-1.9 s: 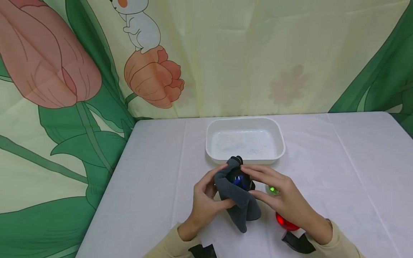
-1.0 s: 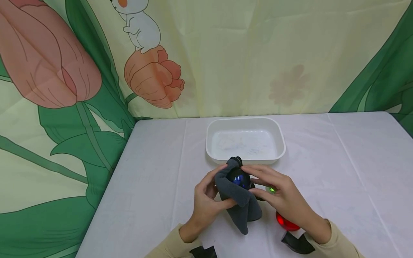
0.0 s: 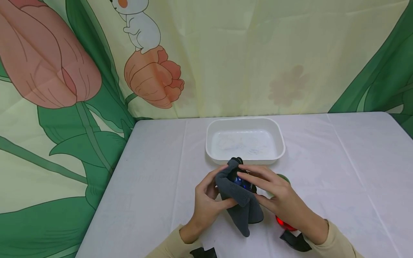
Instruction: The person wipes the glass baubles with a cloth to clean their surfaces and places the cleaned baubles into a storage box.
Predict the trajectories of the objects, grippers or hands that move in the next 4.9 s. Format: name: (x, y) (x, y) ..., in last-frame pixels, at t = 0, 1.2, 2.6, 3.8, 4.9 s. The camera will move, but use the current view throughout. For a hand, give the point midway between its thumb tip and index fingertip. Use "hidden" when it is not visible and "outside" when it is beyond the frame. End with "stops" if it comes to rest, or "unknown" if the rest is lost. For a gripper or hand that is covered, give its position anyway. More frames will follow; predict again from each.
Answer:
dark gray cloth: (239, 199) (237, 201) (228, 193) (224, 195) (225, 196)
blue glass bauble: (241, 181) (242, 182) (242, 156) (231, 141) (233, 145)
left hand: (234, 182) (233, 184) (223, 180) (220, 182) (221, 184)
right hand: (248, 187) (247, 185) (245, 159) (232, 141) (232, 144)

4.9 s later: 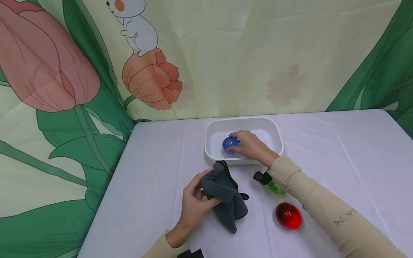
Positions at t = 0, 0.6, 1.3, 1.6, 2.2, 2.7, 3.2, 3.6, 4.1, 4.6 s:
right hand: (230, 144) (231, 145) (233, 143) (236, 143) (245, 147) (250, 155) (261, 166) (268, 173) (273, 179) (275, 182)

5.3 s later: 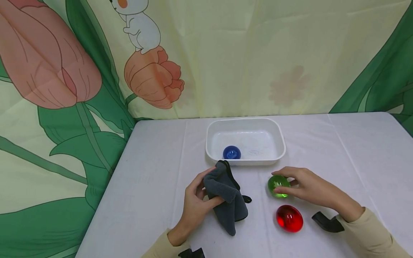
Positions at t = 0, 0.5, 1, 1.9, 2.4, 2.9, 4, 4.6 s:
dark gray cloth: (226, 195) (226, 194) (227, 191) (239, 190) stops
green glass bauble: (279, 186) (276, 182) (269, 174) (250, 173) (244, 171) (244, 171) (238, 172) (240, 173)
right hand: (277, 186) (274, 181) (267, 173) (250, 172) (243, 169) (242, 169) (249, 175) (250, 176)

